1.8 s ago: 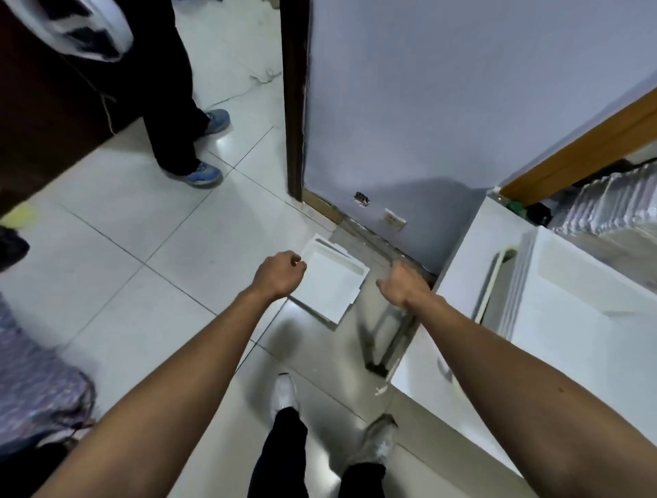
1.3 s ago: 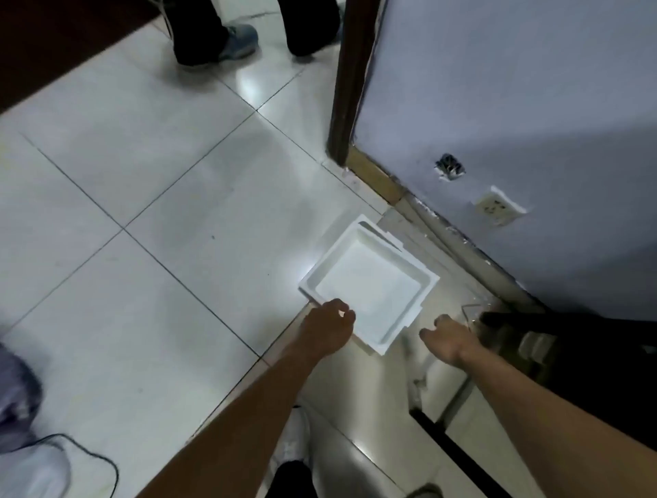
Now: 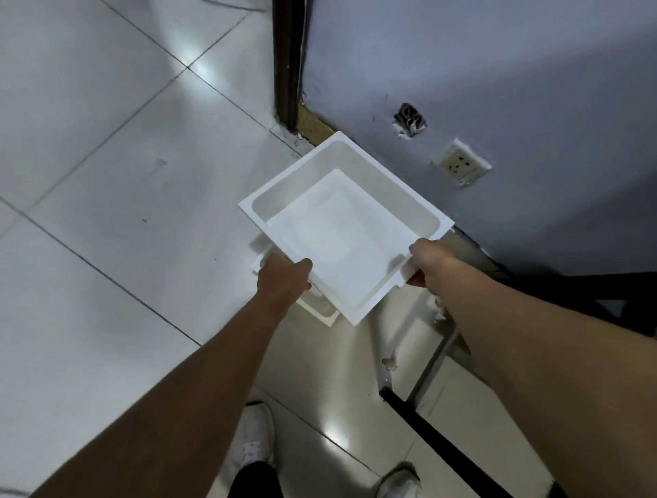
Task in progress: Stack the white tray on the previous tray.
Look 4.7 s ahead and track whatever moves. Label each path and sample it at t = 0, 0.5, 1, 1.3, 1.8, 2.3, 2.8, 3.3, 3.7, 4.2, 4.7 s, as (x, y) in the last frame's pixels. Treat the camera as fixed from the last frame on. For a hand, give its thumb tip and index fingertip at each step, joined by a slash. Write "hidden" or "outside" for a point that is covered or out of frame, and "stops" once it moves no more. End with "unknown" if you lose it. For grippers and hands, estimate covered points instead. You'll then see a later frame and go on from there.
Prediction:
white plastic tray: (346, 226) (449, 129) hidden hidden hidden hidden hidden hidden hidden hidden hidden
left hand: (308, 266)/(308, 272) (278, 190)/(257, 215) unknown
right hand: (413, 251)/(410, 249) outside/(615, 179) unknown

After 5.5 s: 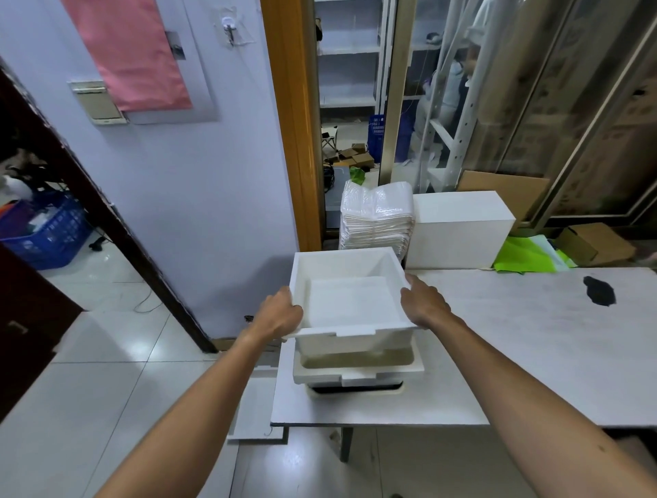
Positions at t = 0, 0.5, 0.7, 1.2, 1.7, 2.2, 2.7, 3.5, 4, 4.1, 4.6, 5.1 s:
white plastic tray: (349, 296) (352, 307) (353, 307) (352, 310) (353, 312) (354, 314) stops
left hand: (294, 308)/(294, 298) (299, 316)/(297, 297) (300, 318)/(298, 300) (301, 323)/(296, 301) (303, 324)/(298, 305) (305, 328)/(301, 310) (305, 331)/(299, 306) (304, 335)/(295, 305) (308, 336)/(296, 296) (309, 336)/(295, 296) (312, 331)/(290, 298) (230, 356)/(218, 357)
right hand: (408, 288)/(409, 272) (409, 299)/(408, 285) (409, 299)/(409, 286) (410, 307)/(409, 291) (409, 310)/(408, 292) (408, 317)/(408, 294) (408, 321)/(409, 295) (405, 329)/(408, 300) (400, 325)/(401, 288) (399, 326)/(401, 289) (397, 324)/(400, 292) (330, 305)/(327, 282)

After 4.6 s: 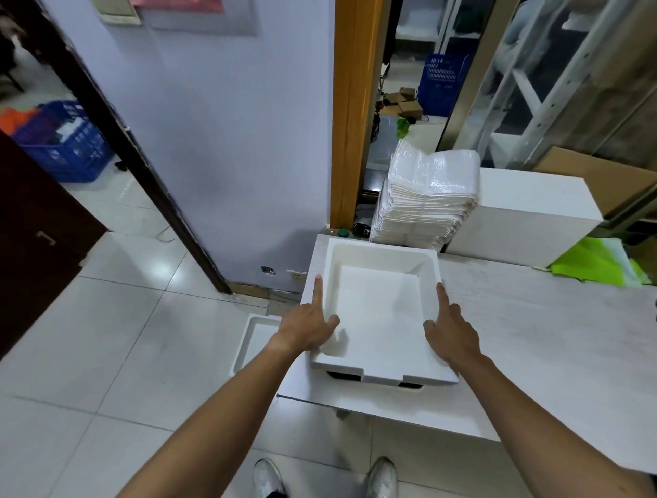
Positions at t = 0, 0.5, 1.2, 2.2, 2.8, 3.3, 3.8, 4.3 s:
white plastic tray: (383, 309) (391, 345) stops
white plastic tray: (258, 344) (258, 344) (258, 344) (258, 344) (264, 347) (263, 349) (246, 335) (223, 306)
left hand: (335, 314)/(315, 273) (243, 325)/(231, 321) (161, 363)/(162, 370) (224, 378)/(224, 378) (237, 374)/(231, 368) (237, 369)/(233, 370) (215, 350)/(214, 354) (183, 328)/(184, 331)
right hand: (431, 322)/(442, 286) (360, 290)/(360, 262) (255, 323)/(258, 306) (276, 369)/(283, 365) (282, 372)/(292, 373) (293, 368)/(298, 367) (283, 341)/(289, 344) (268, 315)/(268, 322)

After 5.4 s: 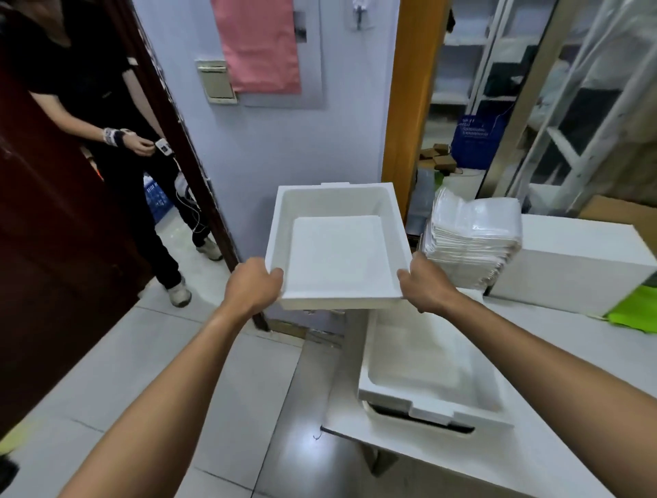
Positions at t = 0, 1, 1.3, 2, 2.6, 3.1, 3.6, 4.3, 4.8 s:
white plastic tray: (338, 245) (460, 269) (459, 286) (456, 259) (439, 278) (452, 296) (460, 293) (441, 282) (439, 330)
left hand: (273, 271)/(269, 285) (378, 281)/(369, 291) (376, 282)/(362, 293) (398, 273)/(377, 268) (361, 285)/(376, 275) (378, 271)/(387, 273) (399, 270)/(382, 277) (376, 301)/(392, 277) (384, 335)/(391, 323)
right hand: (407, 272)/(413, 269) (528, 300)/(532, 302) (537, 291)/(537, 308) (514, 296)/(502, 297) (546, 286)/(534, 309) (547, 302)/(542, 313) (530, 334)/(523, 331) (541, 322)/(555, 304) (527, 348)/(523, 329)

